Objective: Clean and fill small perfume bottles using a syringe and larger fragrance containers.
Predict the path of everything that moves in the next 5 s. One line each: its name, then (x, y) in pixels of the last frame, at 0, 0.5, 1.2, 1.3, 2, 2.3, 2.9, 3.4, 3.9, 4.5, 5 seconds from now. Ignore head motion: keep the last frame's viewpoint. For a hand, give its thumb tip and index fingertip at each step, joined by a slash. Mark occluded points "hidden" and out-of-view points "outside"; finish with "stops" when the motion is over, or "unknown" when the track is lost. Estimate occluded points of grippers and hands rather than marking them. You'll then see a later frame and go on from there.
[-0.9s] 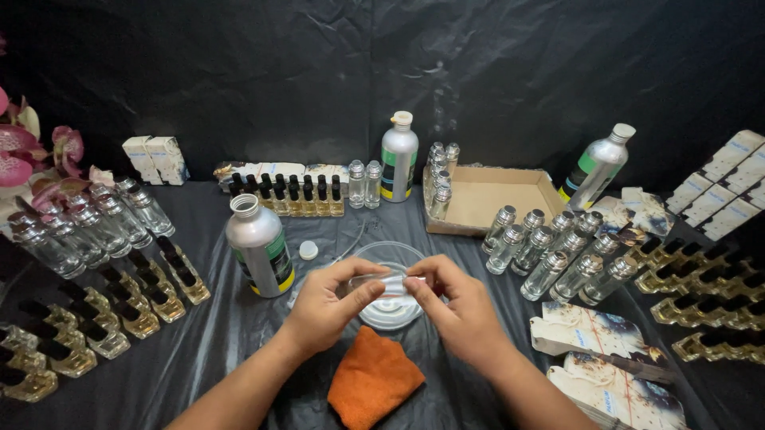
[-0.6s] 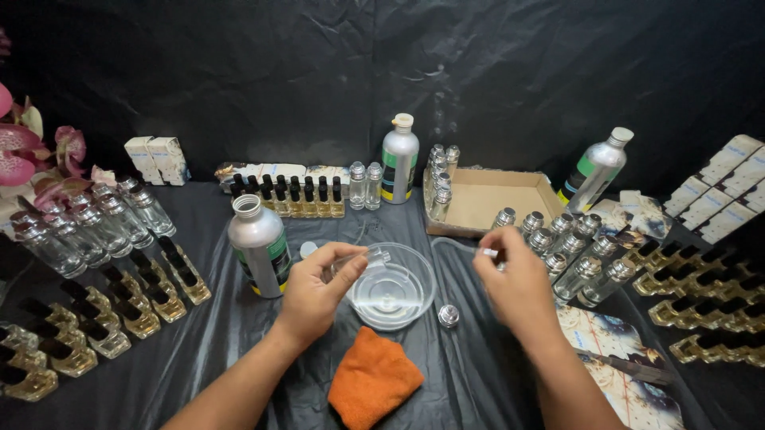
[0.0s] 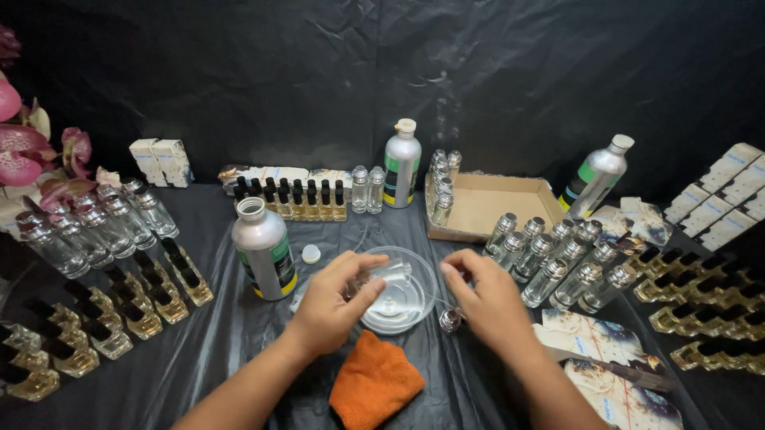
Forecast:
small clear glass perfume bottle: (368, 281) (393, 287) (423, 273) (421, 273) (422, 272) (420, 272) (421, 270) (422, 271) (427, 271) stops
plastic syringe with tube: (300, 296) (300, 296) (323, 279) (324, 281) (303, 233) (133, 190) (204, 162) (221, 169) (224, 166) (222, 165) (230, 146)
left hand: (381, 282)/(385, 262) (395, 305)/(392, 274) (336, 280)/(324, 272) (331, 293)/(314, 285) (309, 237)/(300, 226) (120, 182)/(99, 184) (197, 131)/(201, 114) (191, 130)/(219, 125) (204, 128)/(233, 128) (199, 125)/(232, 117) (255, 155)/(249, 115)
right hand: (443, 268)/(440, 266) (403, 295)/(403, 281) (417, 285)/(419, 261) (416, 287)/(419, 258) (417, 286)/(422, 258) (416, 287)/(420, 261) (416, 285)/(421, 257) (417, 285)/(423, 256) (422, 287)/(427, 259) stops

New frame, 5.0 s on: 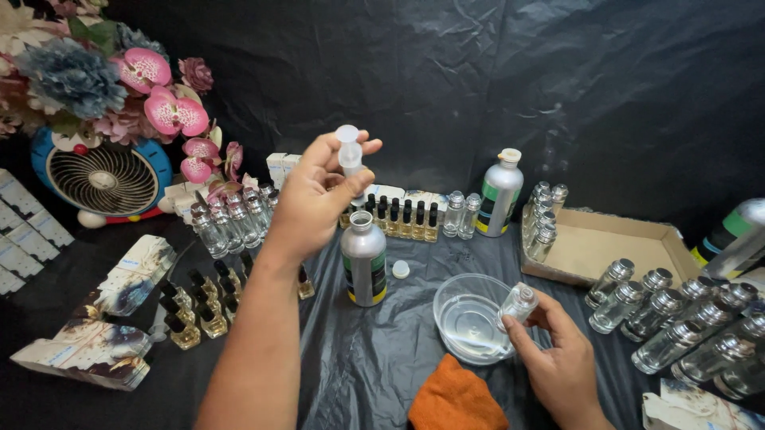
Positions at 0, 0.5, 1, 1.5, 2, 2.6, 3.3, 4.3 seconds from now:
small clear glass perfume bottle: (518, 306) (514, 304) (516, 305) (512, 303) (510, 302) (493, 301) (486, 306) (480, 298)
plastic syringe with tube: (351, 165) (325, 148) (321, 146) (320, 143) (294, 140) (399, 179) (435, 227) (418, 222)
left hand: (368, 173)/(368, 139) (341, 159)/(325, 136) (339, 160)/(313, 143) (341, 153)/(315, 137) (321, 142)/(270, 125) (421, 186)/(384, 162) (441, 213)/(433, 203) (382, 180)/(431, 169)
right hand: (509, 321)/(519, 291) (506, 320)/(516, 291) (508, 319)/(516, 290) (503, 319)/(513, 290) (502, 318)/(514, 288) (485, 314)/(498, 285) (475, 318)/(488, 293) (468, 309)/(476, 279)

